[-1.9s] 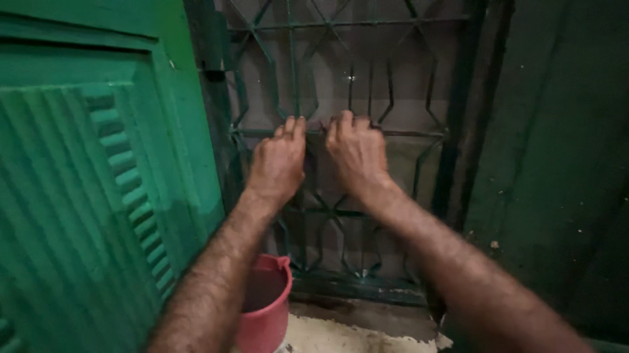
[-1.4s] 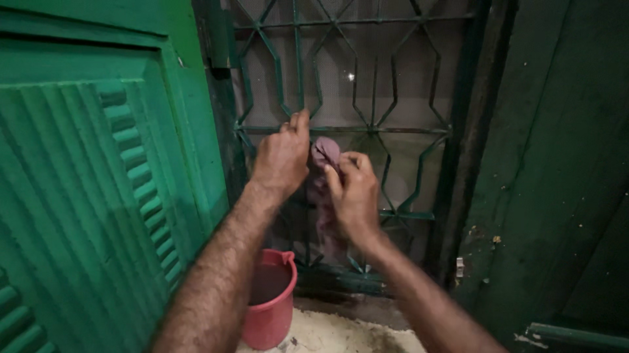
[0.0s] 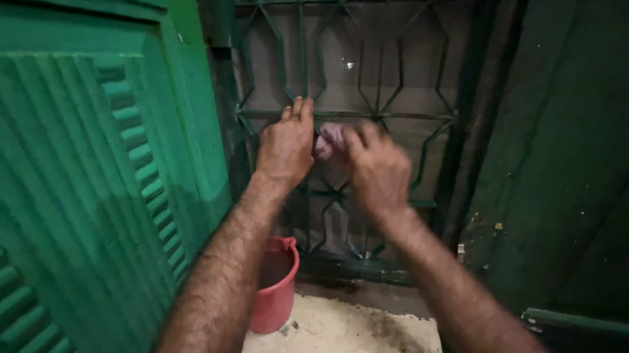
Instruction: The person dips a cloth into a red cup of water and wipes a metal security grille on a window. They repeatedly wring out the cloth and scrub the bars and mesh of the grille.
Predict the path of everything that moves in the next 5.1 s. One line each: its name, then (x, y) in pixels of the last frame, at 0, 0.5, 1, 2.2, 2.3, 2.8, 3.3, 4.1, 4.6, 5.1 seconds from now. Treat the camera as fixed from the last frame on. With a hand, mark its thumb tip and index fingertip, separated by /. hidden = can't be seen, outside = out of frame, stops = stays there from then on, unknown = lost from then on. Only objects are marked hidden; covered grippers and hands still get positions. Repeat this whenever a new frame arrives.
mauve cleaning cloth: (331, 144) (336, 174) (347, 184) (382, 135) (385, 143) (373, 148) (372, 152) (371, 157) (374, 162) (355, 191)
left hand: (301, 150)/(305, 100) (300, 149)/(305, 103) (301, 155)/(306, 104) (342, 162)/(350, 115) (340, 164)/(349, 117) (349, 181)/(350, 128) (350, 185)/(347, 147) (333, 175)/(342, 121) (325, 163)/(345, 122) (328, 157)/(345, 113)
right hand: (345, 163)/(348, 144) (354, 181)/(347, 154) (358, 191)/(351, 169) (377, 164)/(397, 142) (374, 164)/(399, 143) (364, 170)/(387, 150) (374, 167)/(386, 152) (369, 181)/(390, 158) (376, 183)/(392, 153) (362, 210)/(355, 184)

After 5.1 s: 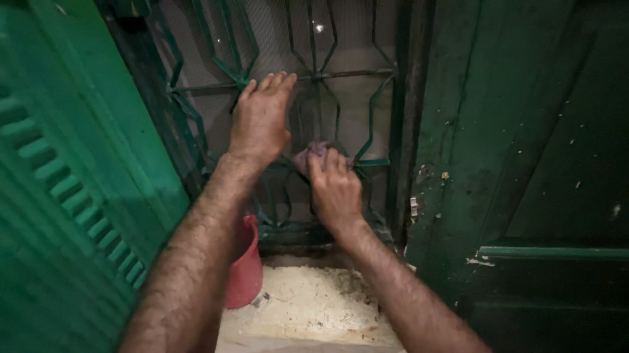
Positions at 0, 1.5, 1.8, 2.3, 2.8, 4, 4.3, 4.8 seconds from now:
mauve cleaning cloth: (313, 157) (335, 117) (352, 145) (338, 99) (350, 71) (314, 166) (302, 170) (259, 173)
left hand: (280, 124)/(291, 74) (275, 121)/(289, 68) (273, 117)/(287, 66) (310, 136)/(280, 66) (309, 140)/(285, 68) (279, 106)/(293, 64) (276, 106)/(289, 60) (297, 61)/(281, 84)
right hand: (322, 175)/(312, 150) (329, 124)/(349, 100) (337, 124)/(354, 118) (338, 113)/(350, 93) (364, 87)/(368, 72) (325, 162)/(320, 152) (312, 175)/(301, 160) (275, 141)/(275, 137)

